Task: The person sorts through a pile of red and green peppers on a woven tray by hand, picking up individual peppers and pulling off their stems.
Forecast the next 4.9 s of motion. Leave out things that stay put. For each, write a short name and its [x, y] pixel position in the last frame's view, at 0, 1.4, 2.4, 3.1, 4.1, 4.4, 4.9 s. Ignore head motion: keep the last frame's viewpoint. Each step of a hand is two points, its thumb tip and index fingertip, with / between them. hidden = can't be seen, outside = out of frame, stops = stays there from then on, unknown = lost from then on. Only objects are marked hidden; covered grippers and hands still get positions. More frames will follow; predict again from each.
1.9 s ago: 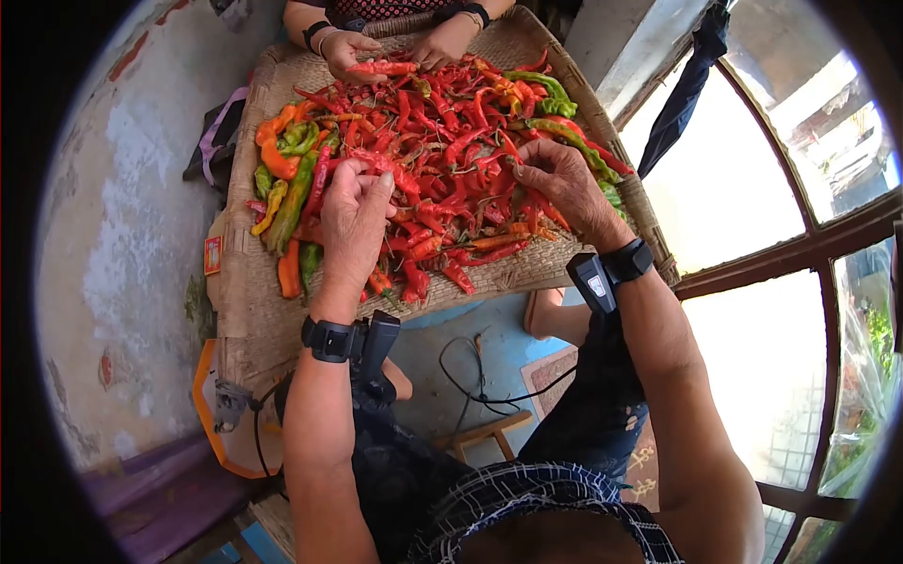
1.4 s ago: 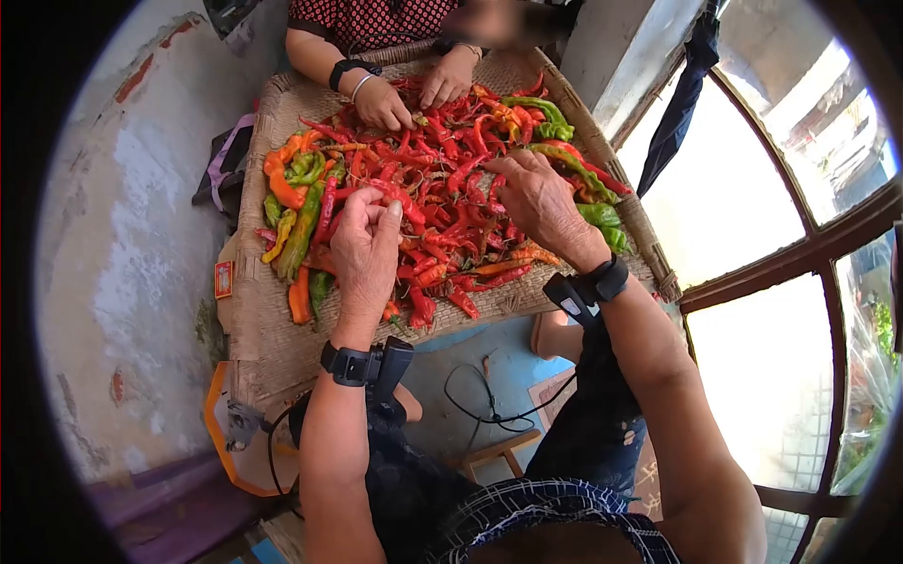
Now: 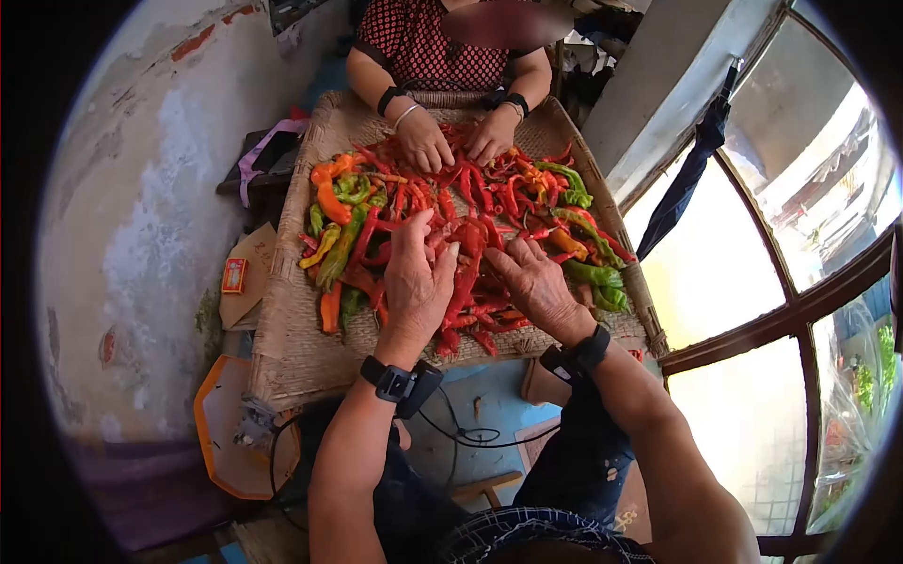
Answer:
left hand: [452, 241]/[434, 212] [482, 306]/[484, 278] [481, 309]/[485, 283] [483, 308]/[481, 286] stops
right hand: [501, 283]/[488, 250] [540, 289]/[539, 250] [503, 232]/[496, 208] [587, 228]/[583, 217] [540, 244]/[538, 224] [568, 253]/[556, 230] [545, 222]/[542, 203]

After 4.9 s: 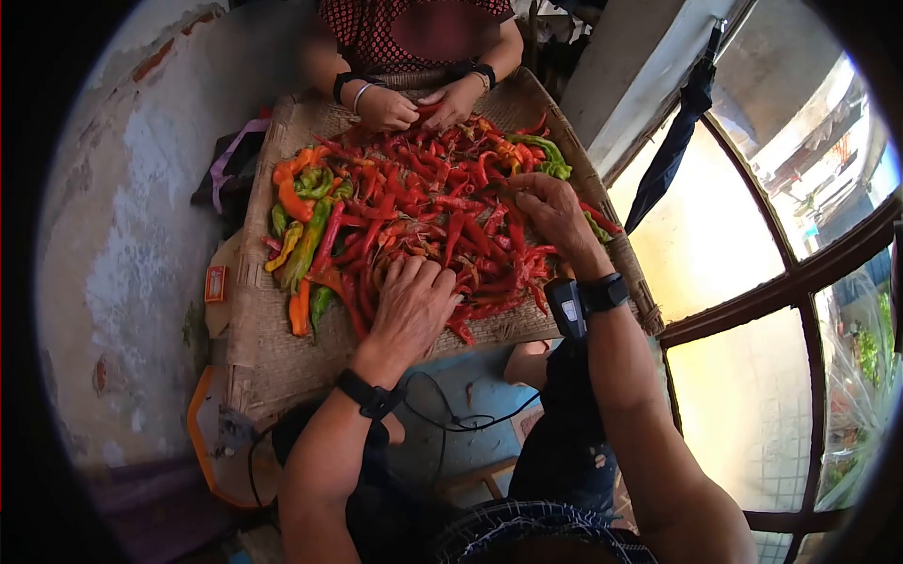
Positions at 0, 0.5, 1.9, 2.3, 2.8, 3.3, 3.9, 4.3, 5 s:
right hand: [515, 198]/[512, 178] [476, 220]/[475, 196] [495, 242]/[492, 208] [564, 204]/[561, 187] [527, 164]/[531, 136] [513, 205]/[513, 199] [527, 201]/[521, 186] [523, 218]/[519, 199] [526, 244]/[519, 226]

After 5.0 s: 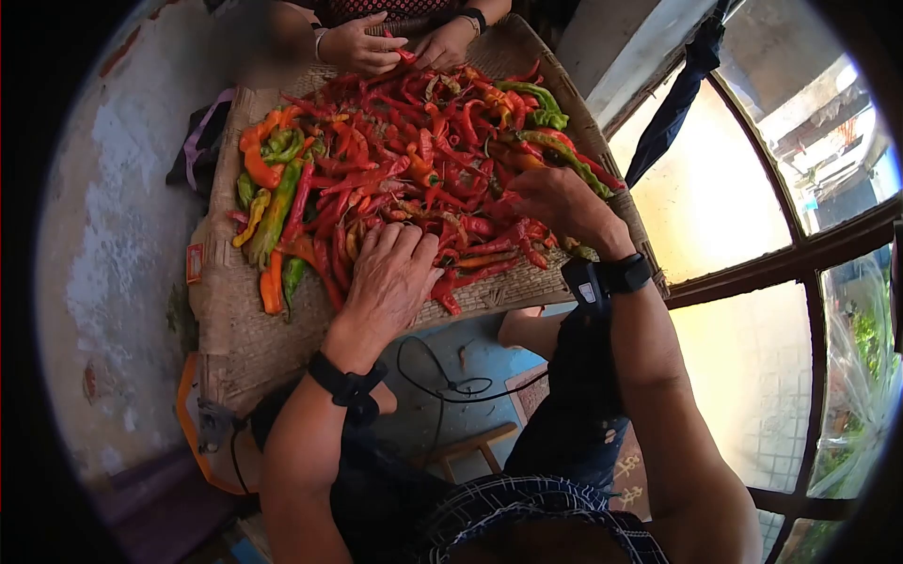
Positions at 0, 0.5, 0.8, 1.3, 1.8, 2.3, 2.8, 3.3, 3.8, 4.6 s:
curved orange-red pepper: hidden hidden hidden hidden hidden [474, 179] [500, 173] [458, 179] stops
right hand: [517, 200]/[510, 180] [547, 208]/[549, 206] [518, 123]/[518, 103] [410, 166]/[421, 139] [396, 211]/[360, 165] [486, 240]/[468, 219] [514, 204]/[508, 176] [487, 191]/[479, 170] [510, 181]/[512, 169] [502, 156]/[499, 128]

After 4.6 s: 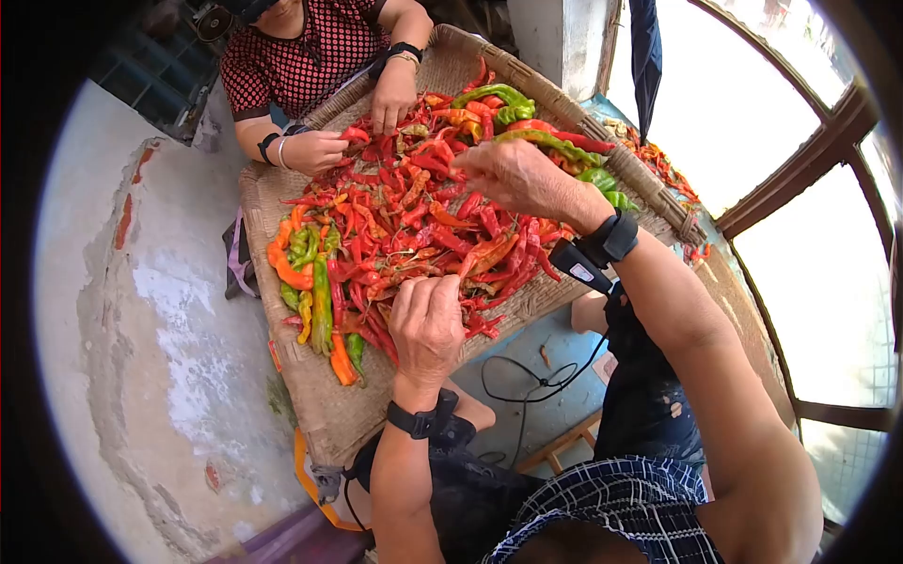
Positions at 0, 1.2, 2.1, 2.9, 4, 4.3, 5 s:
bright red tapered pepper: hidden hidden hidden [481, 229] [401, 212] hidden hidden
left hand: [449, 290]/[452, 275] [421, 295]/[409, 267] [481, 285]/[455, 231] [401, 277]/[389, 264] [400, 289]/[378, 257] [406, 290]/[392, 263] [381, 276]/[373, 271]
right hand: [468, 189]/[456, 163] [445, 253]/[423, 236] [495, 271]/[469, 248] [500, 224]/[489, 208] [437, 197]/[440, 201] [433, 244]/[424, 221] [447, 252]/[452, 238]

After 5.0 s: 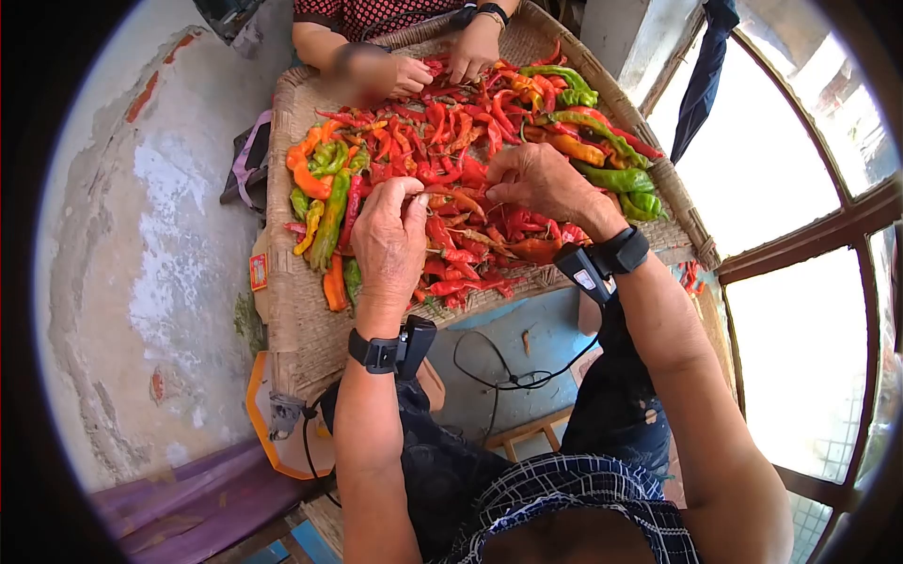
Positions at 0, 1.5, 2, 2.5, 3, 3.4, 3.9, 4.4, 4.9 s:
slender red pepper: hidden hidden hidden hidden hidden hidden hidden [456, 137] [449, 157]
left hand: [420, 197]/[414, 189] [442, 223]/[442, 207] [446, 201]/[444, 187] [434, 209]/[417, 180] [435, 217]/[438, 201] [423, 217]/[427, 186] [434, 215]/[434, 202] [415, 200]/[421, 168] [431, 223]/[420, 201]
right hand: [491, 196]/[497, 185] [497, 104]/[485, 100] [452, 215]/[443, 192] [496, 115]/[505, 84] [452, 212]/[453, 199] [492, 100]/[486, 103] [460, 199]/[451, 184] [488, 137]/[482, 104] [482, 166]/[460, 146]

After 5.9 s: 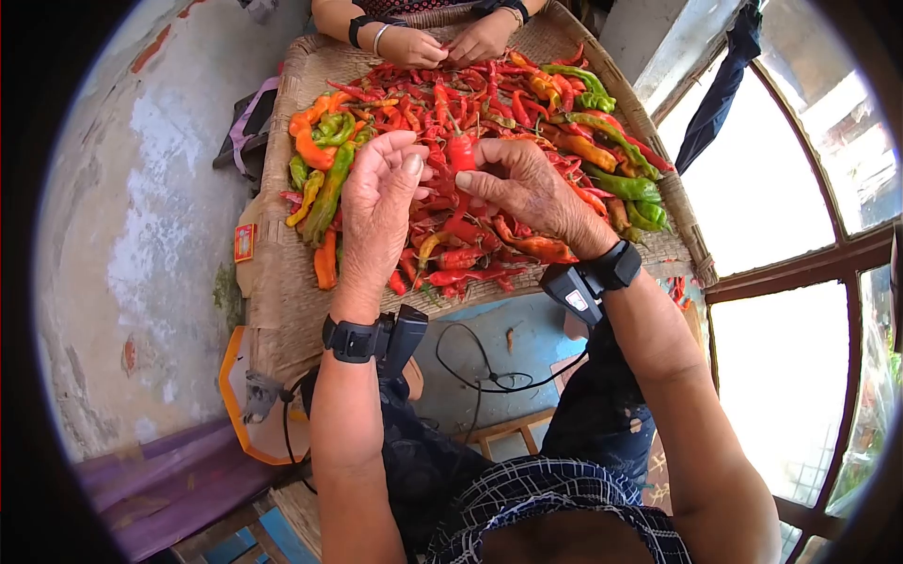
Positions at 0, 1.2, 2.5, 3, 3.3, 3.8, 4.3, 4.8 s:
plump red pepper: hidden hidden hidden hidden hidden [415, 149] [454, 153] [439, 168]
left hand: [418, 155]/[418, 137] [407, 168]/[402, 157] [442, 166]/[441, 163] [406, 173]/[387, 145] [413, 175]/[398, 151] [427, 155]/[420, 126] [450, 198]/[450, 178] [417, 176]/[415, 162]
right hand: [456, 180]/[464, 186] [535, 111]/[532, 127] [443, 188]/[443, 176] [496, 126]/[500, 102] [440, 181]/[433, 150] [470, 161]/[444, 104] [530, 171]/[522, 136] [487, 151]/[493, 81]

